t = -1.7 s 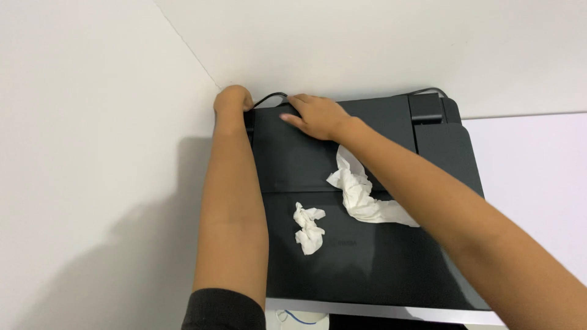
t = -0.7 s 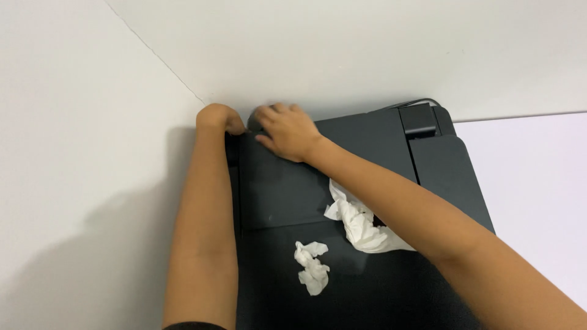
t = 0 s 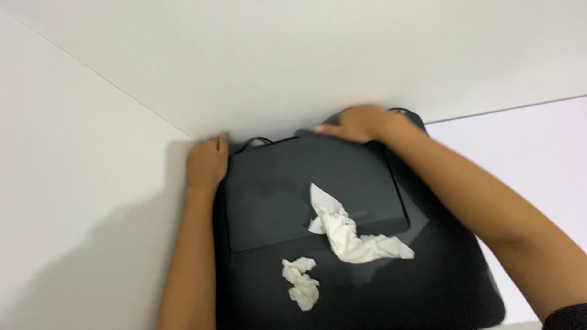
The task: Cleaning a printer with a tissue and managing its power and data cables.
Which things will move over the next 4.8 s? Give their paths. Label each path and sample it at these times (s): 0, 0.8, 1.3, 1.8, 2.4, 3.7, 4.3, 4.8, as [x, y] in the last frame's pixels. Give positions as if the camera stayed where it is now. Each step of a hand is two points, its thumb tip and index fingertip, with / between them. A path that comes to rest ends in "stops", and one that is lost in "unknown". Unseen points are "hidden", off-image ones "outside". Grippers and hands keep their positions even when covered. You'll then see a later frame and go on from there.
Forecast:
black USB data cable: [316, 131] [351, 107] [464, 115] [451, 76] [451, 76] [502, 126] [479, 127] [138, 244]
left hand: [224, 137]/[221, 152] [262, 123]/[256, 132] [266, 130]/[254, 106] [248, 229]/[221, 208] [278, 307]/[253, 278] [271, 284]/[257, 260] [250, 265]/[220, 249] [208, 328]/[173, 326]
right hand: [315, 129]/[347, 144] [337, 109]/[361, 122] [443, 70]/[422, 85] [433, 116]/[426, 104] [435, 219]/[429, 175] [435, 176]/[417, 177] [403, 170]/[398, 148] [447, 149]/[449, 125]

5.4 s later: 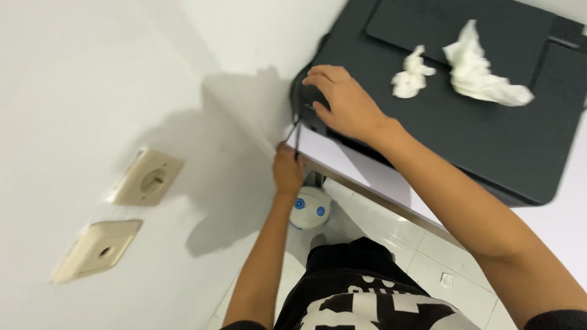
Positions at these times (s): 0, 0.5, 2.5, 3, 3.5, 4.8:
black power cord with plug: [295, 124] [275, 142] [314, 69] [277, 85] [264, 79] [359, 23]
left hand: [299, 156]/[292, 146] [272, 171]/[276, 170] [313, 107]/[297, 102] [277, 138]/[269, 146] [244, 107]/[251, 116] unknown
right hand: [319, 104]/[309, 80] [301, 111]/[292, 79] unknown

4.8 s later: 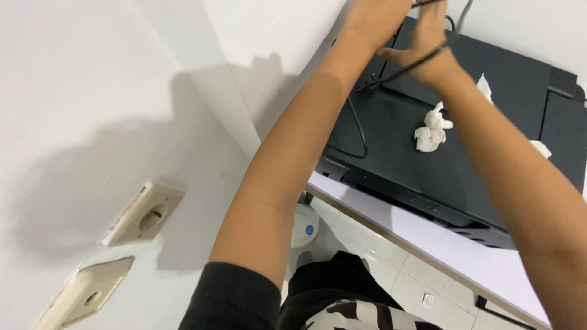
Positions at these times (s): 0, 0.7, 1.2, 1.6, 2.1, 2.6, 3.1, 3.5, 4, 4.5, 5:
black power cord with plug: [399, 72] [379, 51] [367, 32] [362, 46] [334, 74] [336, 78] [339, 76] [333, 91] [333, 92] [315, 123] [332, 98]
right hand: [386, 44]/[410, 2] outside [377, 21]/[384, 14] outside [359, 30]/[365, 21] [366, 49]/[370, 38] [371, 63]/[366, 28] [348, 138]/[351, 122] [328, 156]/[329, 144] [278, 222]/[270, 212] [353, 113]/[350, 98]

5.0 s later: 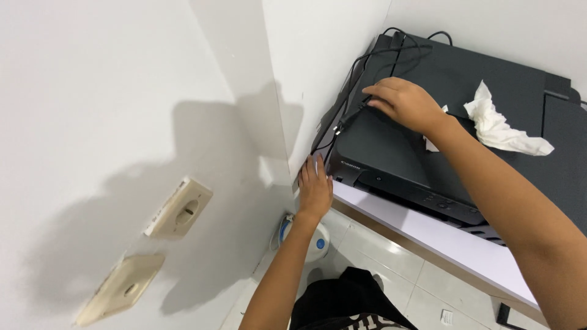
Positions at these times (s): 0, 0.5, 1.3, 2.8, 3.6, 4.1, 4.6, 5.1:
black power cord with plug: [350, 92] [345, 100] [362, 89] [331, 135] [332, 119] [332, 113] [341, 98] [344, 99]
left hand: [330, 178]/[318, 155] [331, 169]/[328, 143] [358, 107]/[346, 117] [301, 212]/[287, 196] [302, 188]/[300, 185] [317, 159]/[316, 155] [315, 166]/[316, 164] [311, 186]/[315, 178]
right hand: [371, 104]/[368, 90] [352, 98]/[347, 89] [359, 94]/[358, 97] [362, 73]/[386, 64] [367, 70]/[388, 68] [345, 105]/[350, 94] [328, 157]/[323, 127] [353, 209]/[307, 180]

